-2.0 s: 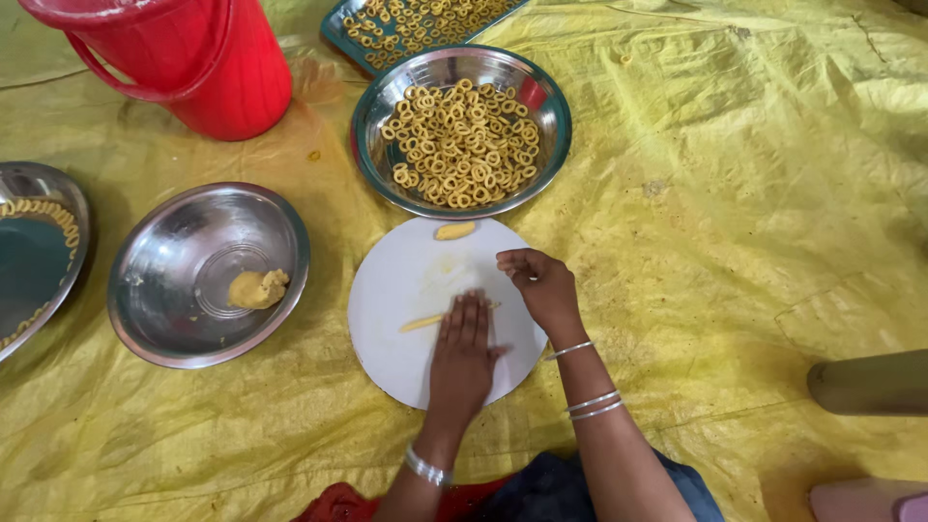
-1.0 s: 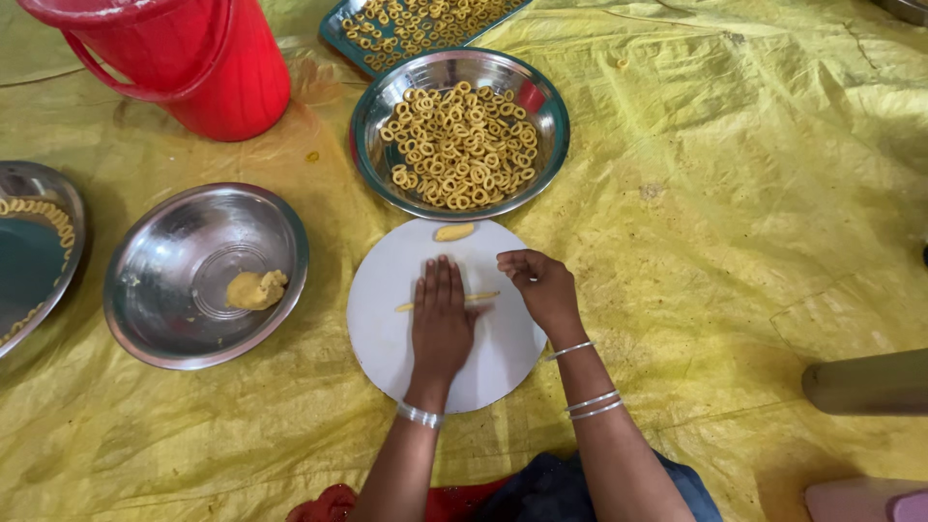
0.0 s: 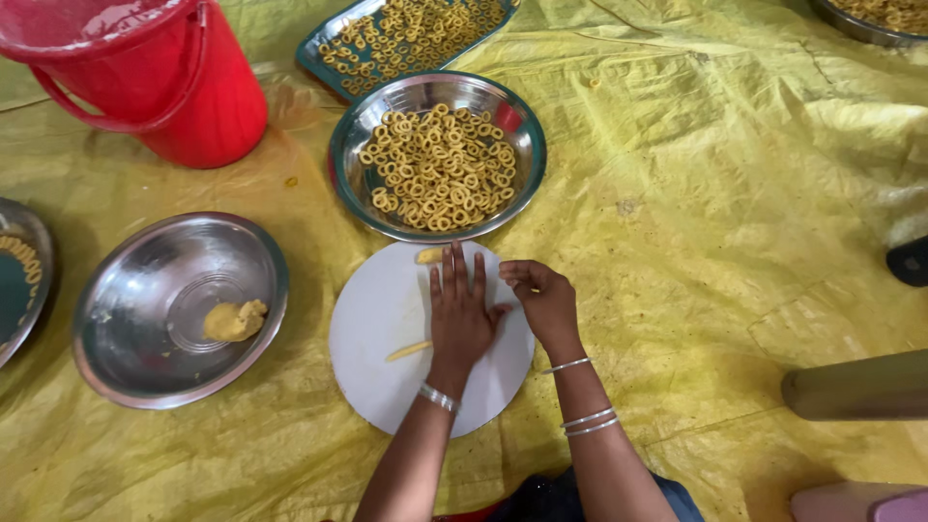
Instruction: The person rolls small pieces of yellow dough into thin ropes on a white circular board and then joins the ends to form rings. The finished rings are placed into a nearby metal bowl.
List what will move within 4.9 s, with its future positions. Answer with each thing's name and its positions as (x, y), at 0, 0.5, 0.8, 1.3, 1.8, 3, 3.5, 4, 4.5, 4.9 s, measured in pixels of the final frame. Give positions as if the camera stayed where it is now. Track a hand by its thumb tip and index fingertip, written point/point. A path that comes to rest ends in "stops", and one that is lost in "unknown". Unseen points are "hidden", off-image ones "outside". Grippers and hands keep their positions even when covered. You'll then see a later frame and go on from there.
thin yellow dough rope: (432, 344) (432, 337) (432, 348) (434, 342) (419, 321) (441, 331) (445, 319) (447, 334) (445, 341) (437, 308)
left hand: (512, 304)/(476, 250) (515, 293)/(480, 242) (530, 348)/(522, 287) (527, 328)/(507, 272) (508, 286)/(490, 229) (465, 275)/(414, 237) (465, 253)/(420, 213) (480, 294)/(435, 249) (466, 361)/(422, 312) (454, 296)/(412, 251)
right hand: (516, 282)/(507, 268) (526, 276)/(520, 258) (535, 275)/(548, 235) (548, 267)/(575, 233) (546, 265)/(572, 233) (543, 262)/(567, 233) stops

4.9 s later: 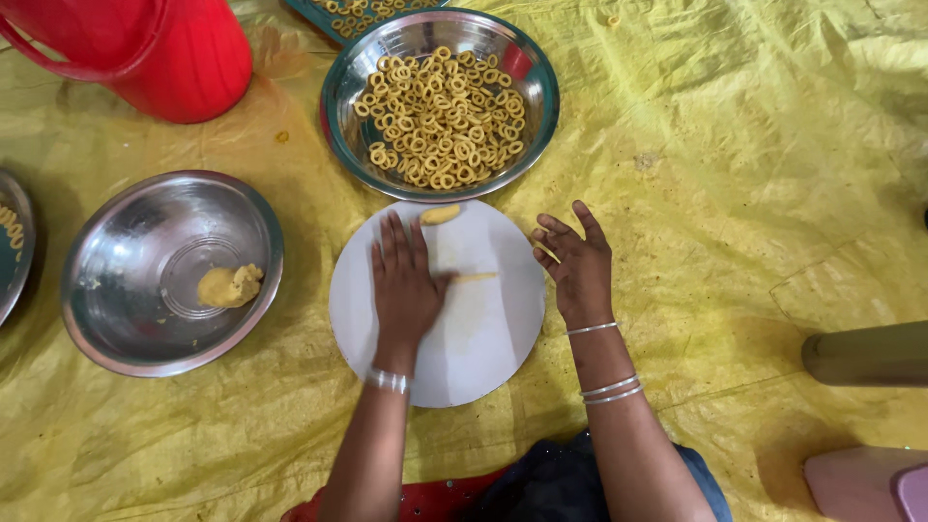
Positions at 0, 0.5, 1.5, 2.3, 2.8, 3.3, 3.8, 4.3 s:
thin yellow dough rope: (438, 281) (439, 278) (444, 329) (450, 340) (441, 293) (442, 302) (446, 326) (434, 306)
left hand: (456, 269)/(410, 220) (455, 269)/(413, 220) (502, 322)/(453, 270) (508, 345)/(464, 286) (477, 242)/(444, 192) (535, 251)/(496, 193) (551, 306)/(518, 242) (489, 323)/(455, 259)
right hand: (557, 233)/(576, 207) (560, 235)/(576, 208) (554, 234)/(570, 210) (552, 240)/(565, 212) (561, 239)/(577, 217) (576, 239)/(592, 219) (582, 231)/(601, 215) (571, 241)/(587, 222)

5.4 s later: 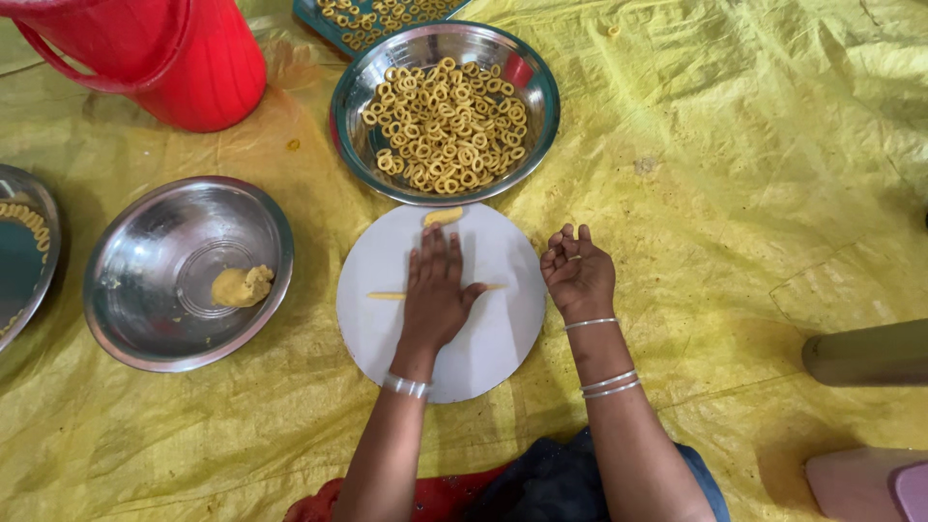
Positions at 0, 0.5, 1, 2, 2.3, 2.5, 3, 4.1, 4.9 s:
thin yellow dough rope: (438, 293) (439, 293) (434, 288) (441, 333) (440, 299) (441, 285) (443, 292) (442, 312) (443, 326)
left hand: (482, 285)/(447, 235) (441, 256)/(393, 218) (435, 245)/(383, 210) (458, 341)/(408, 290) (456, 279)/(405, 229) (486, 273)/(436, 219) (500, 317)/(459, 264) (559, 332)/(529, 264) (565, 334)/(534, 268)

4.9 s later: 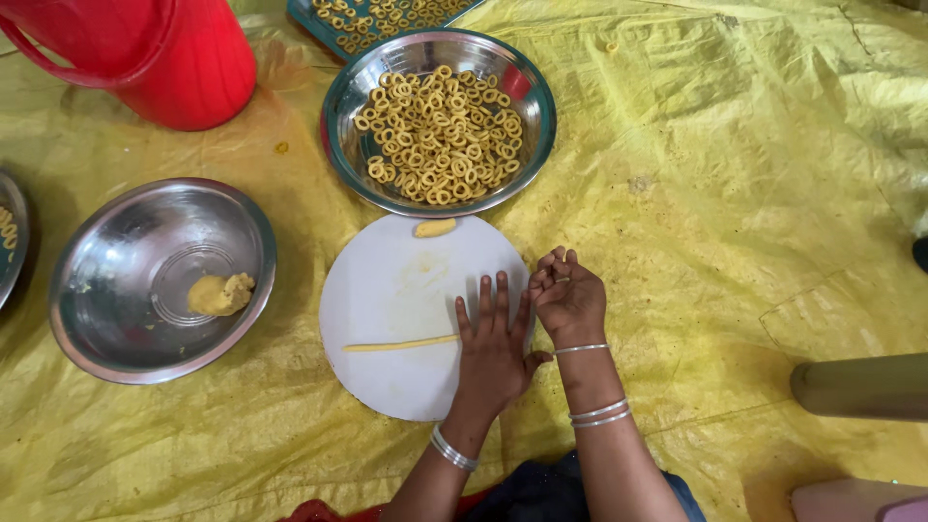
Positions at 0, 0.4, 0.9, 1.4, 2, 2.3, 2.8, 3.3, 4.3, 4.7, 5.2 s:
thin yellow dough rope: (428, 342) (419, 309) (424, 314) (423, 319) (419, 318) (420, 327) (421, 313) (425, 351) (428, 317) (431, 369) (436, 324)
left hand: (552, 354)/(524, 286) (471, 287)/(429, 238) (473, 312)/(434, 264) (406, 292)/(354, 249) (409, 294)/(353, 253) (417, 327)/(383, 268) (422, 288)/(378, 239) (430, 357)/(378, 306) (434, 265)/(383, 218) (446, 359)/(401, 303) (419, 319)/(381, 268)

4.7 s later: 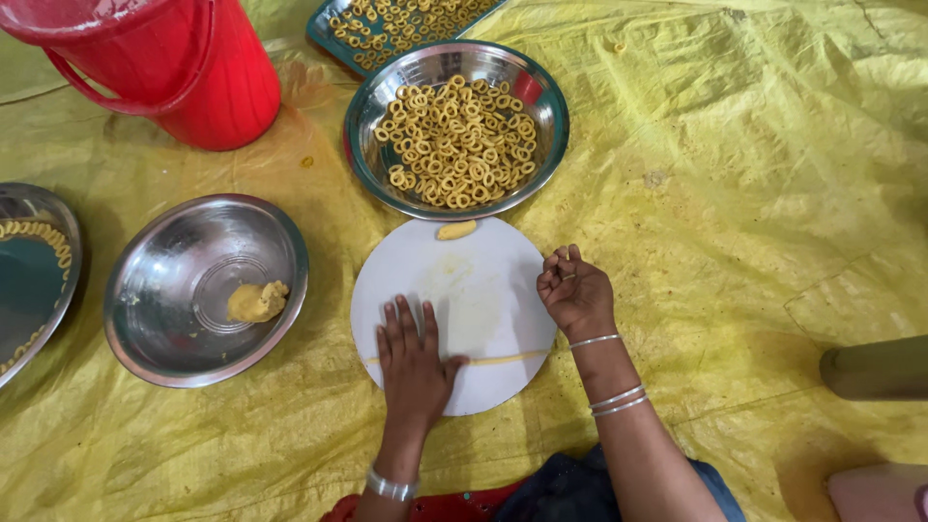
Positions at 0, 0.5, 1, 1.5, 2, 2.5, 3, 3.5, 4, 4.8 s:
thin yellow dough rope: (455, 362) (458, 320) (453, 300) (457, 335) (461, 344) (453, 300) (451, 286) (456, 322) stops
left hand: (469, 353)/(424, 299) (442, 316)/(404, 268) (436, 272)/(402, 230) (439, 330)/(403, 289) (446, 358)/(410, 313) (513, 330)/(468, 276) (503, 303)/(465, 259) (527, 363)/(496, 309) (529, 360)/(497, 302) (546, 333)/(517, 283)

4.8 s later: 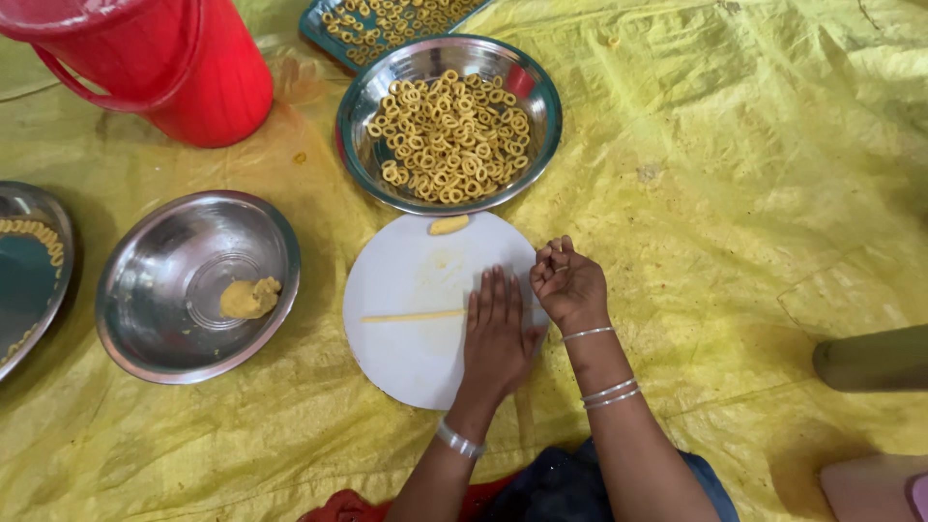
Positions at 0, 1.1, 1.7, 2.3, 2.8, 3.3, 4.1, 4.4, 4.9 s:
thin yellow dough rope: (450, 313) (456, 286) (451, 285) (452, 279) (450, 280) (453, 298) (447, 288) (448, 302) (448, 307)
left hand: (539, 328)/(510, 278) (543, 283)/(519, 232) (540, 272)/(508, 224) (518, 301)/(490, 257) (518, 301)/(489, 260) (498, 333)/(465, 289) (490, 308)/(459, 269) (473, 340)/(433, 298) (468, 348)/(434, 306)

